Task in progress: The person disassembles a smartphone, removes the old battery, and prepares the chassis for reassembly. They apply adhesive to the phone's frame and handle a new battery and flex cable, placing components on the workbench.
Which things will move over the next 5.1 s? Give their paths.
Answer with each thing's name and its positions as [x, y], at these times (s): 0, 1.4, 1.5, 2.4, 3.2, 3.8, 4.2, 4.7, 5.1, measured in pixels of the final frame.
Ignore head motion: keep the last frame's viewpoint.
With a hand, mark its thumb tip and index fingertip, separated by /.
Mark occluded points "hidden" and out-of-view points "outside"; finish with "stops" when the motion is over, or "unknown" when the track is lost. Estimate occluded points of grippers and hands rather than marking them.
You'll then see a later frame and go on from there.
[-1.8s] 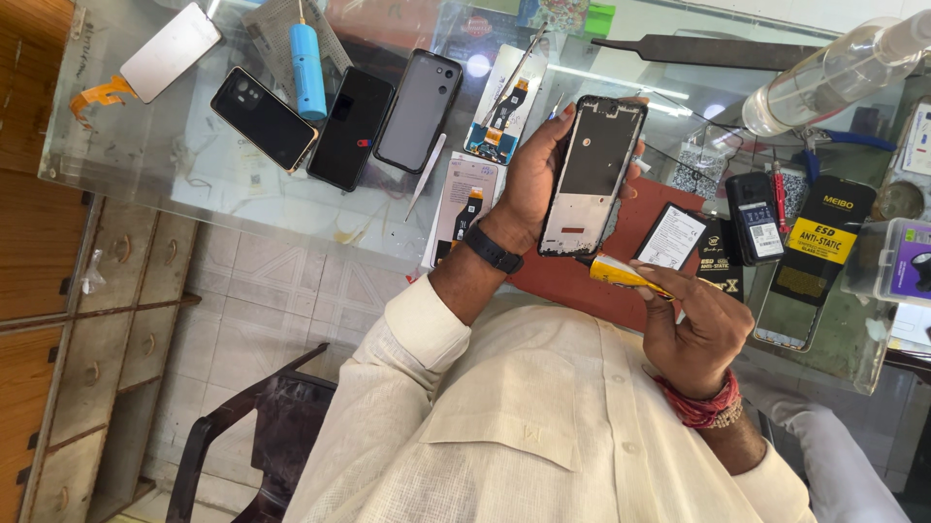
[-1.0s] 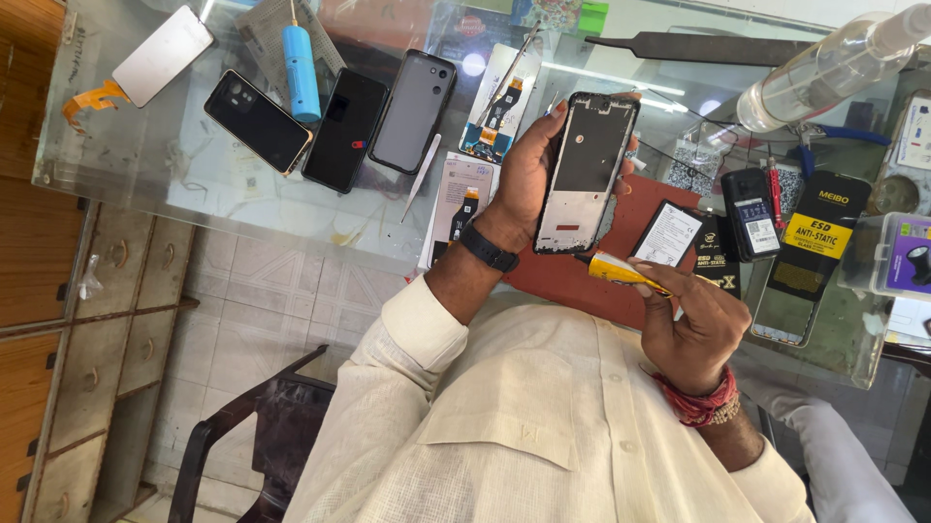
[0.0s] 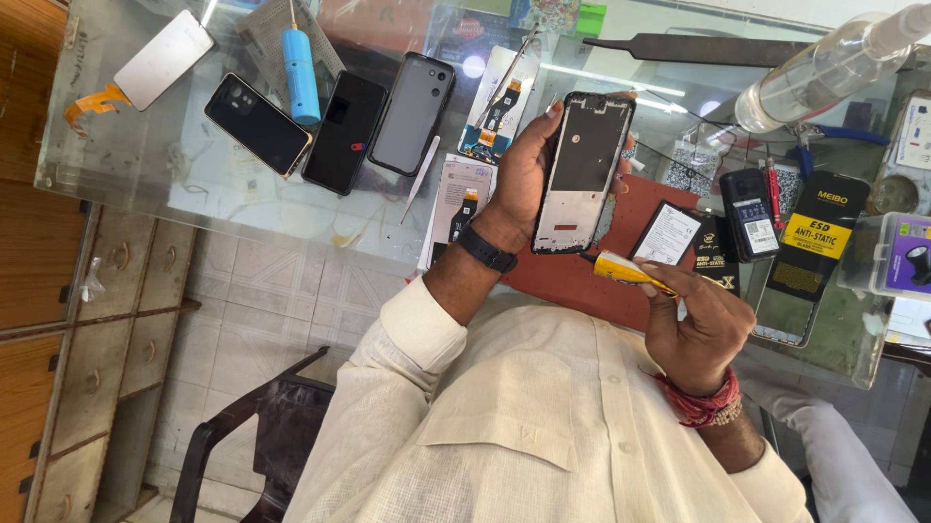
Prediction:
black and silver phone frame: [583, 174] [582, 171] [583, 171] [572, 167] [599, 196] stops
yellow glue tube: [630, 272] [636, 270] [637, 269] [653, 257] [647, 167] stops
left hand: [553, 108]/[621, 98] [551, 104]/[618, 99] [550, 104]/[618, 99] [529, 109]/[592, 95] [545, 144]/[610, 122] [552, 143]/[607, 122] [554, 145]/[609, 125] [552, 147]/[609, 126] [550, 151]/[607, 133]
right hand: [647, 274]/[650, 267] [652, 271]/[657, 267] [651, 271]/[658, 268] [675, 260]/[681, 253] [653, 185]/[673, 170] [647, 182]/[667, 170] stops

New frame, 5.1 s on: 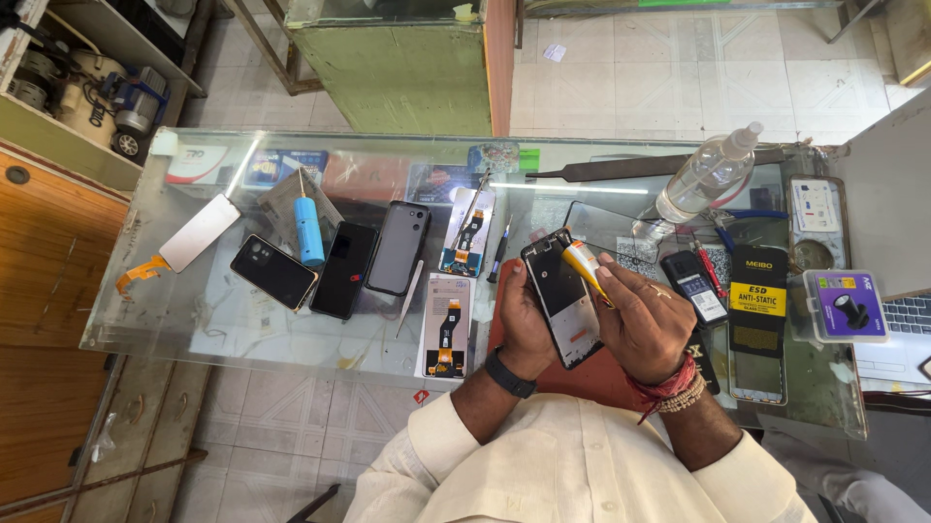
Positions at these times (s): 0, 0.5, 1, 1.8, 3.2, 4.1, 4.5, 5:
black and silver phone frame: [563, 298] [562, 298] [563, 299] [564, 299] [557, 301] [529, 286] [555, 290] [557, 293]
left hand: [516, 263]/[561, 243] [516, 263]/[559, 242] [516, 262]/[561, 244] [515, 262]/[562, 240] [507, 261]/[551, 245] [485, 256]/[530, 231] [504, 260]/[548, 238] [510, 265]/[551, 233]
right hand: [596, 283]/[602, 270] [601, 282]/[602, 269] [605, 277]/[608, 267] [617, 276]/[611, 262] [601, 283]/[617, 266] [602, 279]/[610, 263] [607, 280]/[608, 264] [599, 280]/[603, 267]

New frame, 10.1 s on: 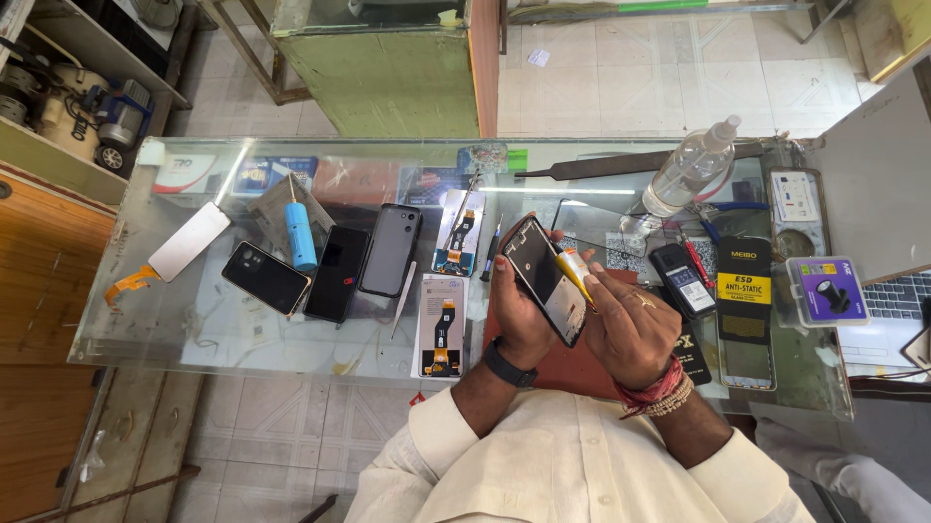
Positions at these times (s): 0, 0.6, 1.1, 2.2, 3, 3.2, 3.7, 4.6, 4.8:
yellow glue tube: [576, 273] [578, 277] [580, 282] [585, 288] [587, 294] [589, 295] [590, 300] [598, 309] [598, 309]
left hand: [492, 260]/[531, 220] [489, 260]/[527, 219] [486, 260]/[525, 217] [483, 257]/[517, 212] [478, 257]/[513, 212] [477, 257]/[512, 211] stops
right hand: [597, 289]/[592, 273] [600, 291]/[593, 277] [600, 296]/[594, 281] [610, 301]/[600, 287] [614, 306]/[603, 295] [614, 307]/[602, 296] [615, 310]/[606, 300] [618, 319]/[613, 311] [619, 321]/[614, 313]

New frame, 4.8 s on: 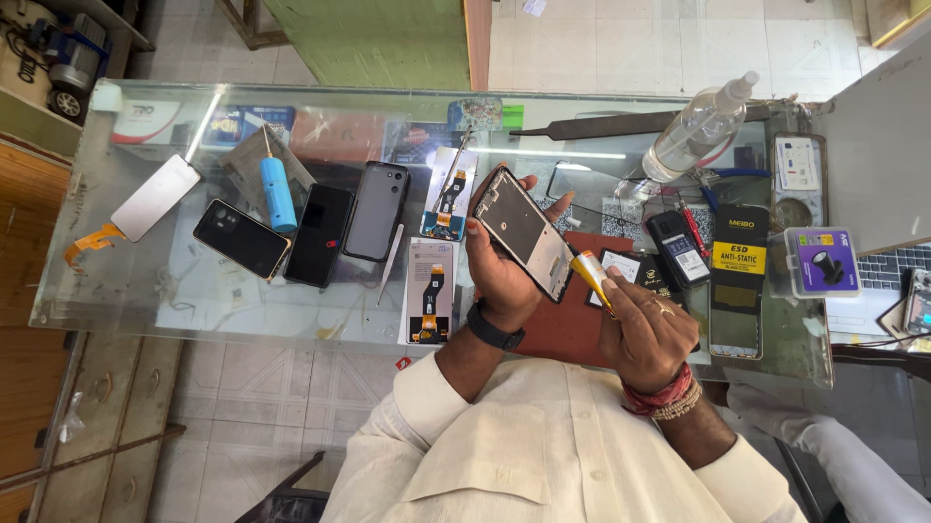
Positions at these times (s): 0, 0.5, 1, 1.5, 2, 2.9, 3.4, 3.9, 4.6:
black and silver phone frame: [524, 234] [523, 233] [523, 230] [523, 229] [521, 230] [482, 225] [262, 331] [252, 379] [177, 334]
yellow glue tube: [592, 276] [594, 279] [595, 282] [594, 284] [596, 283] [655, 295] [816, 295] [747, 316] [768, 311]
left hand: [464, 225]/[500, 173] [465, 226]/[499, 170] [465, 224]/[502, 168] [467, 223]/[502, 166] [462, 225]/[499, 166] [406, 207]/[451, 158] [185, 349]/[213, 281] [170, 407]/[183, 340] [70, 370]/[96, 291]
right hand: [613, 288]/[609, 280] [614, 288]/[612, 281] [617, 287]/[617, 283] [622, 288]/[621, 283] [620, 288]/[621, 286] [671, 300]/[671, 287] [822, 311]/[834, 288] [717, 315]/[743, 307] [639, 304]/[664, 296]

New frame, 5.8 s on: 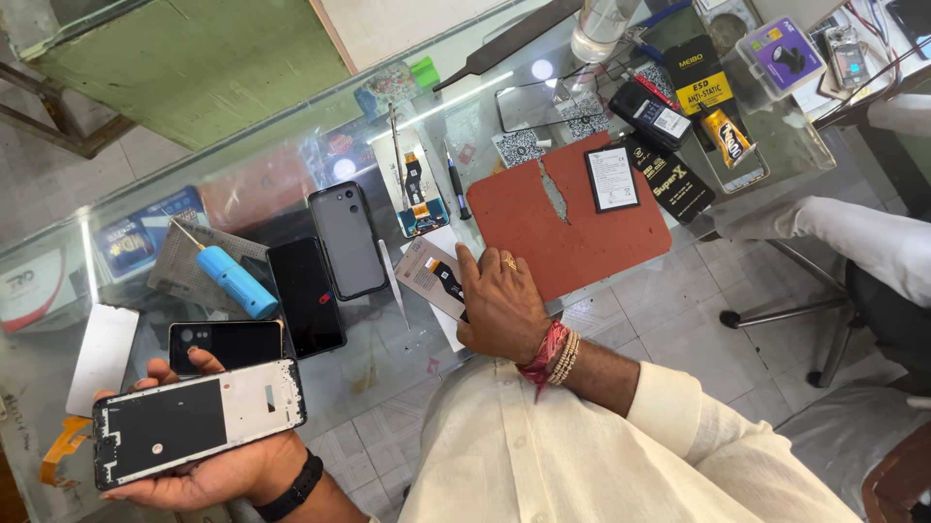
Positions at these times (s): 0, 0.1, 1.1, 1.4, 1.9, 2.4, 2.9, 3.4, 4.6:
black and silver phone frame: [199, 423] [199, 424] [220, 429] [220, 446] [291, 363] [360, 279] [366, 271] [398, 260] [407, 231]
phone display panel with flex cable: [439, 280] [440, 282] [477, 270] [648, 183] [612, 207] [574, 179] [587, 153] [586, 182] [500, 214]
left hand: [114, 490]/[120, 404] [114, 492]/[117, 404] [133, 488]/[153, 404] [128, 506]/[155, 420] [200, 393]/[227, 320] [267, 297]/[298, 218] [276, 303]/[301, 213] [327, 290]/[338, 211] [344, 255]/[357, 177]
right hand: [467, 321]/[468, 242] [469, 321]/[468, 252] [495, 301]/[496, 279] [657, 242]/[666, 231] [610, 247]/[612, 212] [628, 184]/[565, 165] [613, 183]/[573, 152] [617, 217]/[580, 160] [522, 249]/[522, 171]

